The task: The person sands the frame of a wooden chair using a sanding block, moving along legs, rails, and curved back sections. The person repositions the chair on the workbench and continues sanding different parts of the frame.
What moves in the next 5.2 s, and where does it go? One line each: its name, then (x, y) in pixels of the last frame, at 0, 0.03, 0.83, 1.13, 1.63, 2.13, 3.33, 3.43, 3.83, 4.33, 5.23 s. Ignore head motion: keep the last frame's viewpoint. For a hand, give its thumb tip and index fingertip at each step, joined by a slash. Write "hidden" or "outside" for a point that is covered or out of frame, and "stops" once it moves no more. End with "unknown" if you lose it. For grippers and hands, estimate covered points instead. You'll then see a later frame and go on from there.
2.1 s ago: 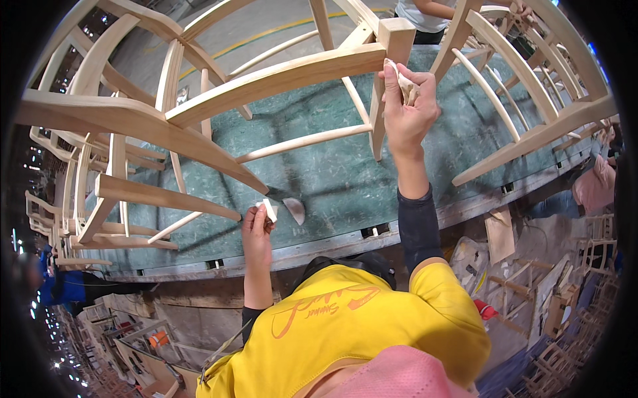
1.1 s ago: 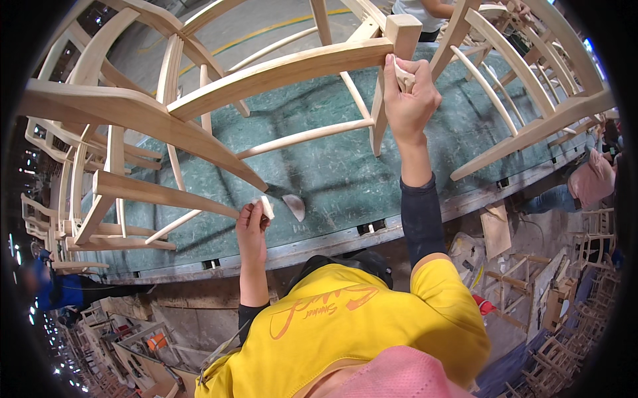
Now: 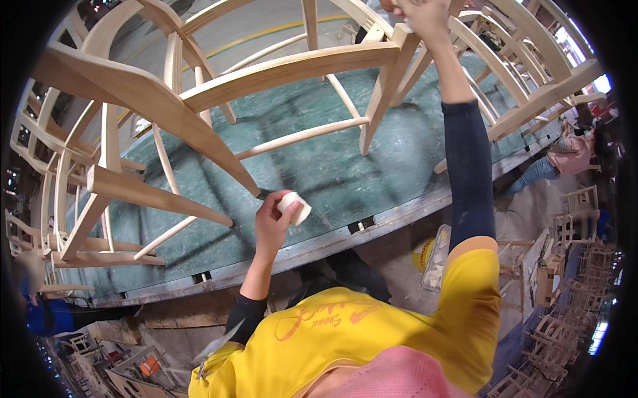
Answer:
white sanding pad: (295, 207) (301, 204) (370, 87) (390, 46) (395, 56) (399, 59) (405, 106) (393, 125) (276, 214) hidden hidden
crumpled beige rag: hidden hidden (371, 3) (373, 2) (373, 2) (369, 0) (370, 0) outside outside (330, 118) hidden
left hand: (297, 202)/(291, 193) (303, 200)/(297, 191) (369, 92)/(370, 84) (387, 55)/(389, 47) (388, 57)/(394, 42) (391, 62)/(397, 48) (404, 114)/(404, 100) (390, 134)/(391, 119) (272, 215)/(270, 206) (226, 141)/(199, 132) (236, 152)/(222, 150)
right hand: outside outside (354, 4)/(357, 4) (354, 6)/(356, 4) (359, 7)/(360, 4) (352, 8)/(356, 5) (350, 5)/(353, 5) (362, 1)/(365, 2) outside/(379, 1) (319, 116)/(325, 114) (305, 147)/(306, 145)

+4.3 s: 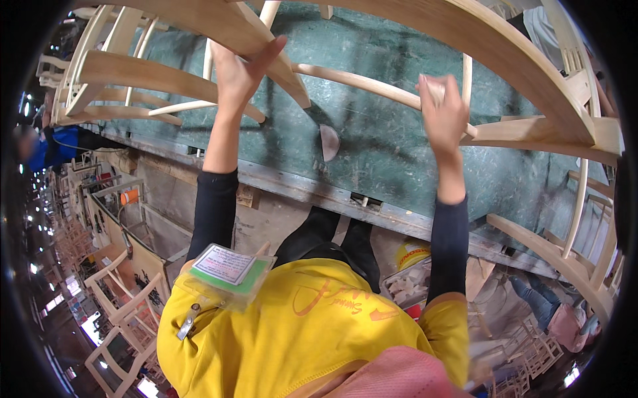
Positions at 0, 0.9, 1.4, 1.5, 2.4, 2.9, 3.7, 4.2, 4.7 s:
crumpled beige rag: (435, 93) hidden hidden hidden hidden (352, 112) (331, 123) (332, 131) hidden
left hand: (280, 42)/(250, 16) (280, 65)/(264, 55) (282, 67)/(265, 58) (283, 68)/(266, 59) (288, 75)/(276, 69) (296, 75)/(284, 68) (307, 75)/(294, 65) (309, 77)/(299, 60) (258, 124)/(247, 100)
right hand: (422, 80)/(432, 83) (380, 103)/(385, 101) (313, 91)/(315, 90) (310, 99)/(314, 93) (315, 93)/(315, 90) (336, 99)/(343, 90) (324, 112)/(331, 115) (322, 119)/(332, 124) (358, 149)/(372, 136)

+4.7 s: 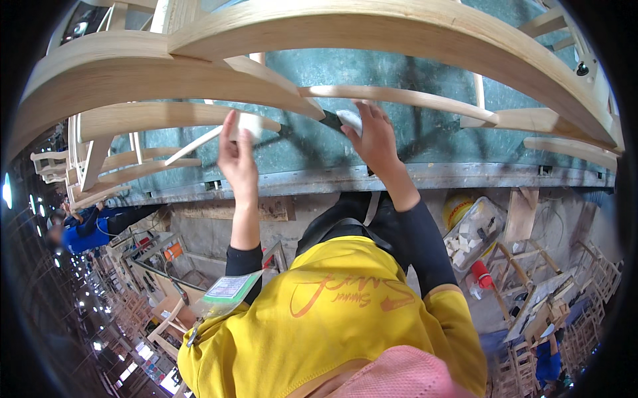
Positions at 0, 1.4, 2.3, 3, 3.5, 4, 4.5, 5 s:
white sanding pad: (248, 126) (307, 80) (312, 88) (306, 73) (318, 93) (326, 78) (310, 121) (336, 138)
left hand: (246, 130)/(230, 114) (200, 59)/(173, 57) (212, 66)/(205, 60) (240, 48)/(229, 28) (241, 51)/(226, 29) (245, 47)/(230, 28) (243, 44)/(232, 28) (266, 34)/(245, 20)
right hand: (350, 118)/(357, 101) (308, 74)/(312, 69) (307, 91)/(303, 84) (312, 79)/(309, 71) (323, 106)/(321, 88) (319, 81)/(313, 77) (313, 123)/(311, 121) (342, 142)/(344, 135)

